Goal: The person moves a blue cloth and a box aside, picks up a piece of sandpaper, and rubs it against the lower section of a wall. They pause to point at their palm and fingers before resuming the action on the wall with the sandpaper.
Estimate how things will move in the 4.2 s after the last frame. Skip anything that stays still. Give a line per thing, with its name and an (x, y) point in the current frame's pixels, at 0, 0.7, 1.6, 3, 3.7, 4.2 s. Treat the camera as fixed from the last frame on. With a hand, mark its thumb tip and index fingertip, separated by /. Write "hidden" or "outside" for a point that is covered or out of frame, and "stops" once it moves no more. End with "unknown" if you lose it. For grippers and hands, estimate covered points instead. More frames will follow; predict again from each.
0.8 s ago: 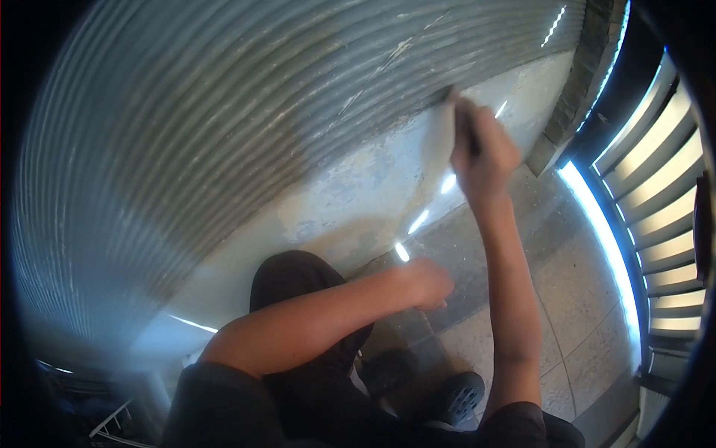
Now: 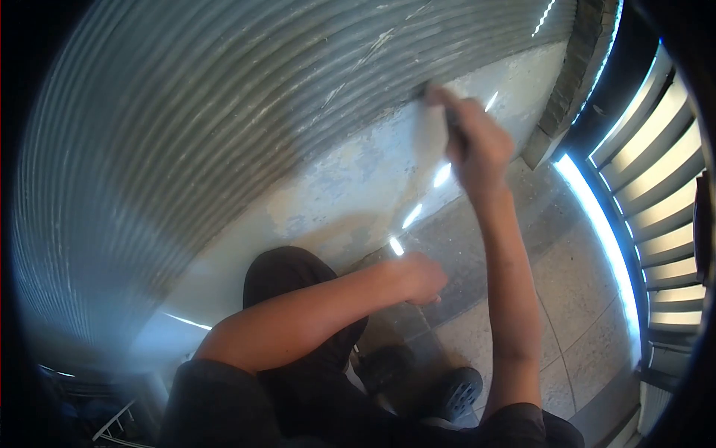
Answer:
dark folded sandpaper: (451, 121) (461, 117) (446, 115) (486, 134) (472, 103) (461, 108)
left hand: (435, 302)/(425, 288) (433, 304)/(423, 290) (433, 303)/(425, 288) (452, 222)/(447, 219) (441, 265)/(439, 246) (444, 265)/(441, 247)
right hand: (464, 108)/(455, 84) (473, 103)/(455, 73) (464, 110)/(448, 83) (494, 114)/(494, 102) (462, 93)/(458, 86) (460, 90)/(458, 79)

